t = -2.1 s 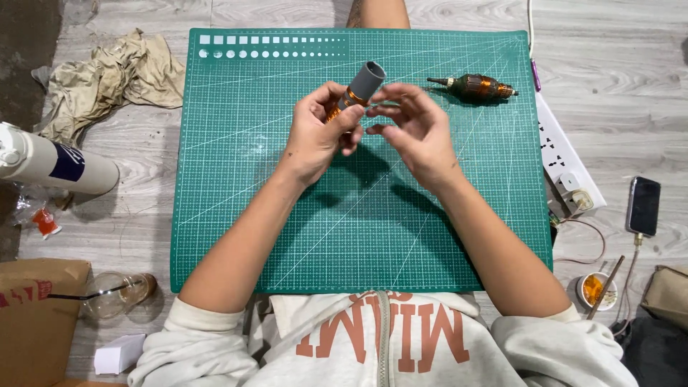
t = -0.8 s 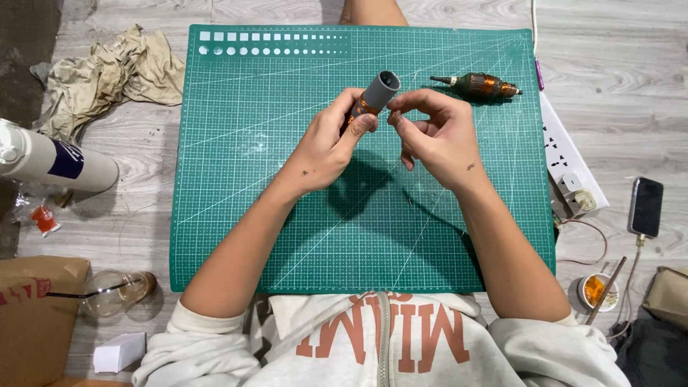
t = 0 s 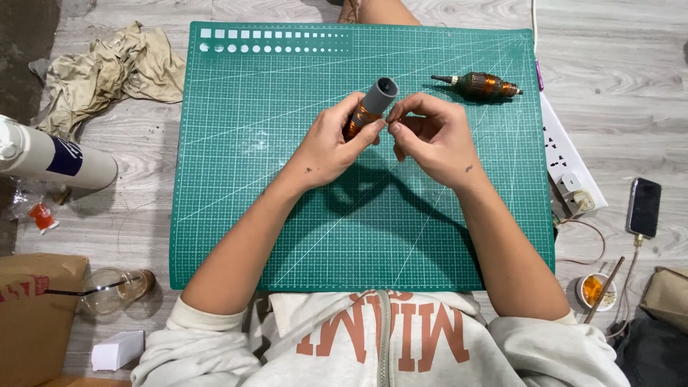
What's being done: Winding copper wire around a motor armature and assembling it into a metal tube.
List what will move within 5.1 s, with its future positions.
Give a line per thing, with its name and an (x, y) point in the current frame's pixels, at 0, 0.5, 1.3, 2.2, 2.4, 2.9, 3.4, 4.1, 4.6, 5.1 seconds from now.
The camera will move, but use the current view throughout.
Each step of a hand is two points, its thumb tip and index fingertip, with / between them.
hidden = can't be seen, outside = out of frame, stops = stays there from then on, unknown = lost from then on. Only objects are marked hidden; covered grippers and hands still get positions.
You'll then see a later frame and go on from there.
gray tube wound with copper wire: (367, 111) (357, 111) (357, 111) (354, 106) (351, 107) (357, 113) (359, 120) (359, 127) stops
left hand: (378, 124)/(383, 116) (375, 121)/(379, 124) (376, 118)/(377, 122) (372, 111)/(376, 114) (370, 108)/(374, 111) (374, 119)/(376, 123) (380, 133)/(381, 134) (383, 143)/(384, 142) stops
right hand: (395, 124)/(392, 120) (393, 129)/(395, 110) (394, 130)/(399, 111) (394, 122)/(396, 117) (397, 120)/(397, 114) (388, 129)/(387, 119) (384, 140)/(396, 136) (386, 141)/(399, 148) stops

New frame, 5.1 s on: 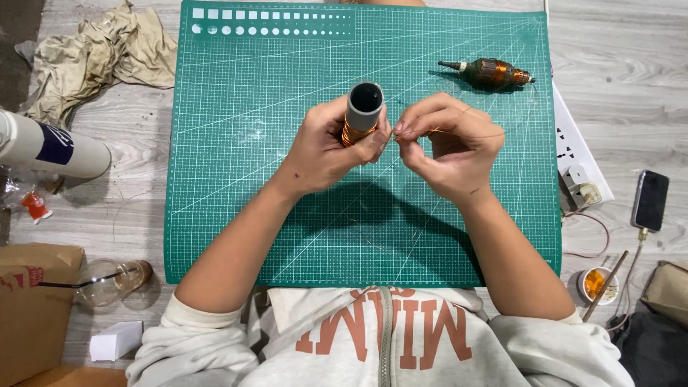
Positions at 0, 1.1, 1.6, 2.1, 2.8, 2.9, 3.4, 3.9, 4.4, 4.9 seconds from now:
left hand: (388, 133)/(387, 132) (388, 132)/(385, 135) (385, 129)/(381, 133) (386, 125)/(382, 129) (387, 128)/(380, 128) (388, 129)/(378, 128) (390, 128)/(381, 131) (388, 125)/(384, 129) (384, 119)/(379, 124) (386, 138)/(378, 125)
right hand: (395, 132)/(406, 135) (397, 133)/(403, 136) (389, 133)/(405, 130) (398, 128)/(403, 124) (414, 126)/(416, 130) (413, 130)/(416, 133) (406, 129)/(410, 130) (403, 129)/(408, 127) (439, 110)/(441, 124) (408, 112)/(415, 120)

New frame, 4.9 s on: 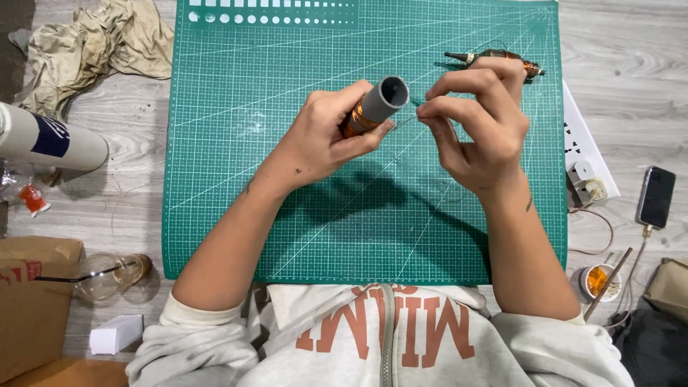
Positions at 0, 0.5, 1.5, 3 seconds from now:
gray tube wound with copper wire: (370, 111) (376, 126) (361, 92) (372, 98)
left hand: (392, 133)/(384, 120) (390, 155)/(390, 136) (385, 102)/(388, 105) (394, 105)/(389, 108)
right hand: (416, 106)/(423, 115) (409, 121)/(403, 123) (408, 112)/(410, 112) (404, 106)/(401, 108)

